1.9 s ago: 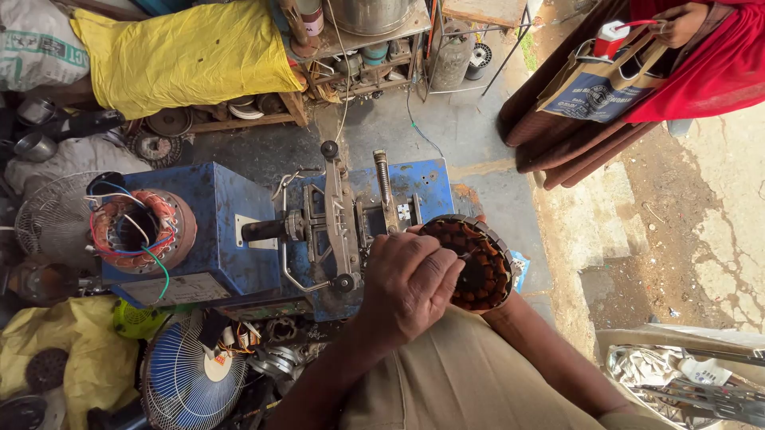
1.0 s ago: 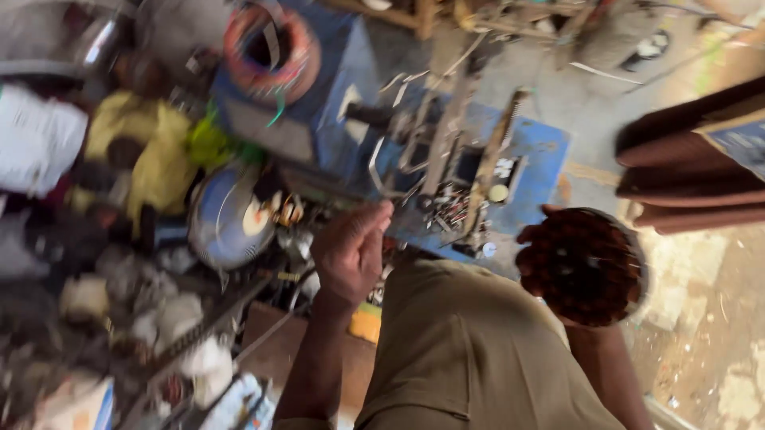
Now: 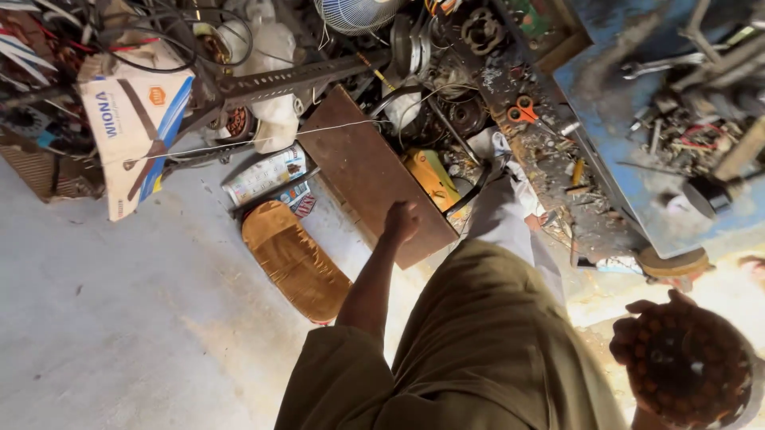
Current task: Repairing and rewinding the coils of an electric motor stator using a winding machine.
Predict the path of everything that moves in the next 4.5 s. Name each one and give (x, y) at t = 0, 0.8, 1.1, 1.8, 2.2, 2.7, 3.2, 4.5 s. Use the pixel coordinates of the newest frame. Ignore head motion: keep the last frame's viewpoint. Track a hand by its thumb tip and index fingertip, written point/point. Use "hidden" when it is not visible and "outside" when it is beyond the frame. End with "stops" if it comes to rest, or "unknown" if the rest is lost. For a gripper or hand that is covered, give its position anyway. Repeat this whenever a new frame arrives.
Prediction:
round stator with copper coils: (690, 364) (515, 245) (489, 249) (552, 214) (554, 202) (545, 191) (540, 133) (555, 114)
left hand: (419, 215)/(415, 201) (388, 147)/(349, 141) (436, 180)/(434, 146) (522, 224)/(585, 197) (525, 214)/(581, 190) (525, 210)/(563, 176) (537, 156)/(553, 108) (595, 168)/(621, 156)
right hand: (685, 303)/(636, 310) (524, 238)/(506, 216) (515, 254)/(502, 224) (533, 235)/(559, 235) (539, 207)/(564, 210) (526, 198)/(555, 194) (582, 281)/(596, 291) (565, 275)/(609, 299)

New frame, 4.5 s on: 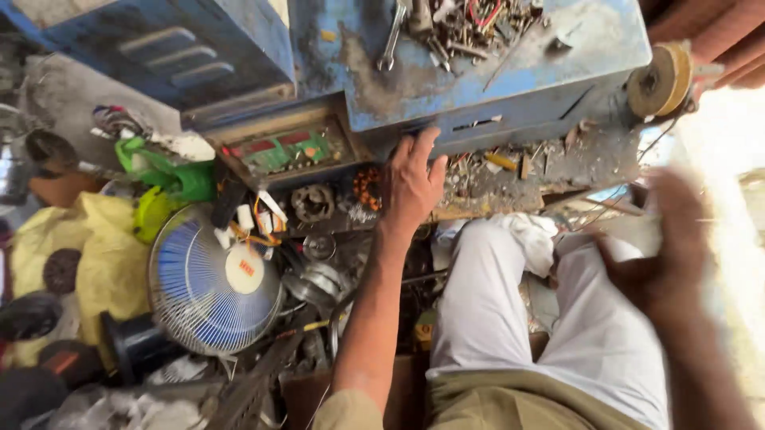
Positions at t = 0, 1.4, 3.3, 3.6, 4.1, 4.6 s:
blue metal cabinet door: (490, 122) (646, 139) (488, 107) (495, 112) stops
small yellowish strip: (327, 35) (327, 35) (327, 35) (369, 84) (442, 171) (522, 266)
left hand: (443, 156)/(434, 126) (445, 113)/(443, 101) (440, 162)/(419, 122) (338, 34)/(329, 3) (363, 17)/(365, 17) (518, 267)/(507, 243)
right hand: (591, 227)/(650, 178) (649, 248)/outside unknown

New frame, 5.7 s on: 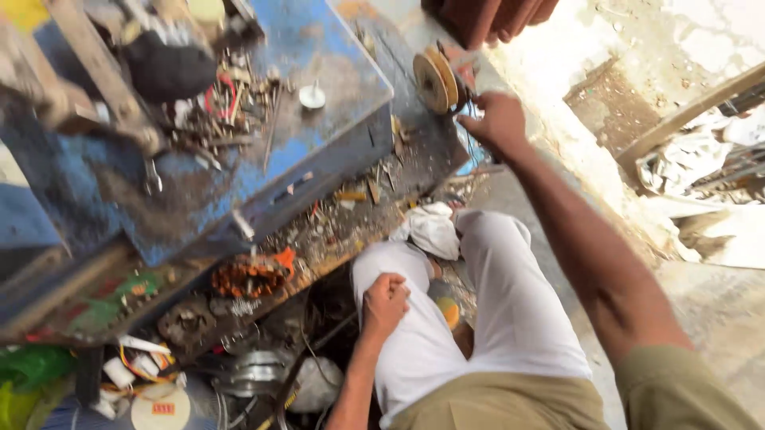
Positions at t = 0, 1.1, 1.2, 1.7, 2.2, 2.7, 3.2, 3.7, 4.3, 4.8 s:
thin black electric wire: (470, 137) (551, 81) (542, 83) (532, 108) (497, 118) hidden hidden hidden (460, 197) (460, 197)
left hand: (401, 284)/(402, 278) (393, 277)/(396, 270) (393, 275)/(395, 268) (394, 271)/(396, 265) (391, 274)/(393, 267) (385, 275)/(388, 266) (350, 343)/(352, 336) (332, 379)/(337, 376) (319, 378)/(325, 377) (328, 376)/(331, 374)
right hand: (464, 113)/(476, 99) outside outside outside/(461, 3) (463, 33)/(459, 38) outside (387, 345)/(360, 331) (280, 103)/(281, 59) (228, 98)/(219, 99) (275, 187)/(251, 178)

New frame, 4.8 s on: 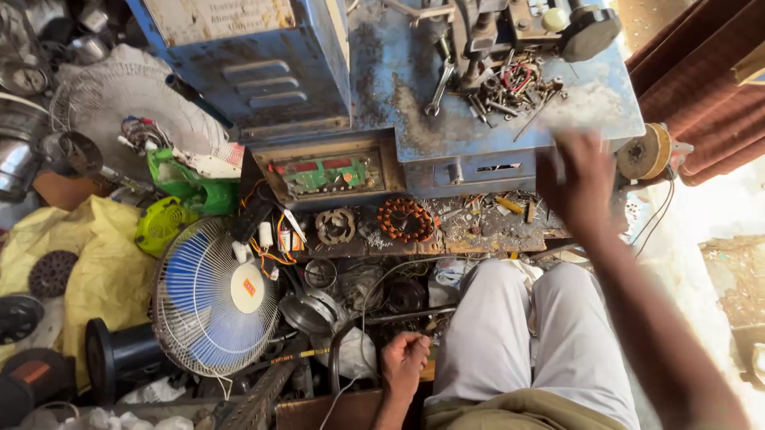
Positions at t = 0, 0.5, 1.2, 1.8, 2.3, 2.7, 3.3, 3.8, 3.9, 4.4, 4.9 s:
small yellowish strip: hidden (478, 345) (528, 358) (521, 358) (525, 356) (529, 357) (530, 352) (533, 350) (535, 352) (529, 358) (518, 366)
left hand: (427, 338)/(427, 339) (472, 333)/(473, 335) (525, 364)/(527, 350) (523, 361)/(521, 355) (522, 365)/(524, 353) (528, 362)/(527, 351) (530, 364)/(532, 351) (530, 362)/(535, 342) (530, 359)/(536, 343) (531, 366)/(529, 356) (514, 369)/(520, 362)
right hand: (538, 159)/(537, 142) (488, 344)/(486, 337) (533, 367)/(531, 351) (535, 359)/(532, 355) (527, 358)/(530, 346) (531, 358)/(538, 346) (533, 364)/(534, 344) (536, 360)/(534, 341) (543, 360)/(542, 338) (532, 366)/(530, 344) (525, 366)/(514, 359)

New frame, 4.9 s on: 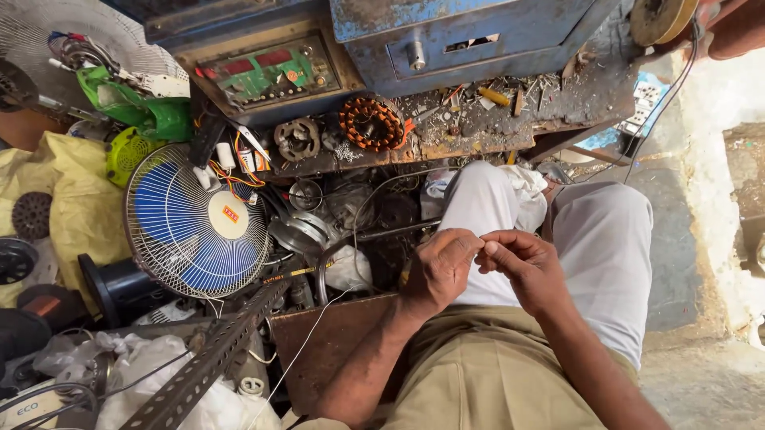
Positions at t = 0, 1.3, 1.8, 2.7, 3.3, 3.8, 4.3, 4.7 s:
small yellowish strip: (482, 246) hidden (525, 209) hidden hidden hidden hidden hidden
left hand: (474, 247)/(479, 239) (449, 140)/(451, 127) (477, 159)/(468, 138) (479, 112)/(478, 93) (502, 143)/(503, 138) (485, 146)/(497, 124) (501, 162)/(480, 109) (493, 173)/(480, 119)
right hand: (493, 247)/(483, 242) (548, 195)/(541, 189) (535, 192)/(523, 187) (546, 242)/(538, 235) (626, 171)/(628, 160) (562, 97)/(575, 77) (597, 133)/(607, 126) (581, 122)/(594, 106)

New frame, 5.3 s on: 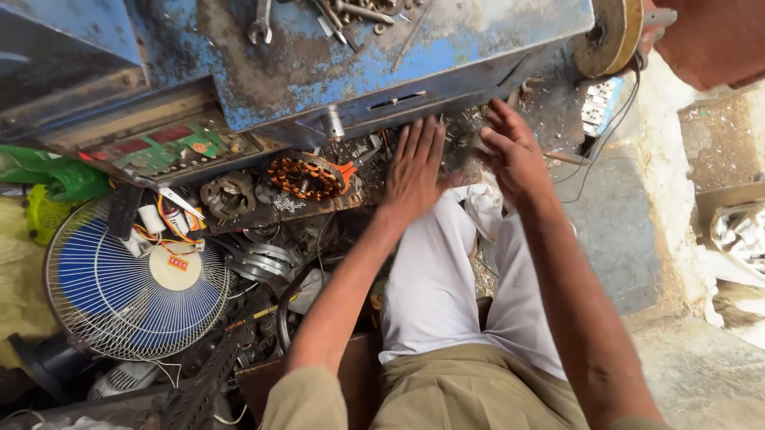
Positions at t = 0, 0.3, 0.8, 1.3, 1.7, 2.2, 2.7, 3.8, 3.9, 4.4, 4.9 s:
round stator with copper coils: (307, 176) (307, 176) (314, 185) (413, 389) (572, 395) (604, 283) (599, 296) (606, 288) stops
blue metal cabinet door: (409, 99) (409, 99) (409, 99) (409, 99) (409, 99) (409, 99) (423, 100) (575, 117) (575, 117) (575, 117) (523, 132)
left hand: (460, 177)/(436, 129) (410, 230)/(383, 196) (365, 177)/(293, 144) (450, 401)/(408, 302) (560, 413)/(612, 318) (386, 180)/(350, 130) (390, 174)/(386, 142) (407, 87)/(413, 71) (413, 59)/(413, 49) (450, 77)/(445, 63) (613, 257)/(594, 203)
right hand: (489, 133)/(494, 103) (520, 117)/(532, 92) (488, 290)/(486, 271) (478, 349)/(475, 272) (587, 368)/(586, 269) (598, 293)/(654, 248) (614, 293)/(646, 259) (611, 296)/(650, 265) (610, 298)/(648, 267) stops

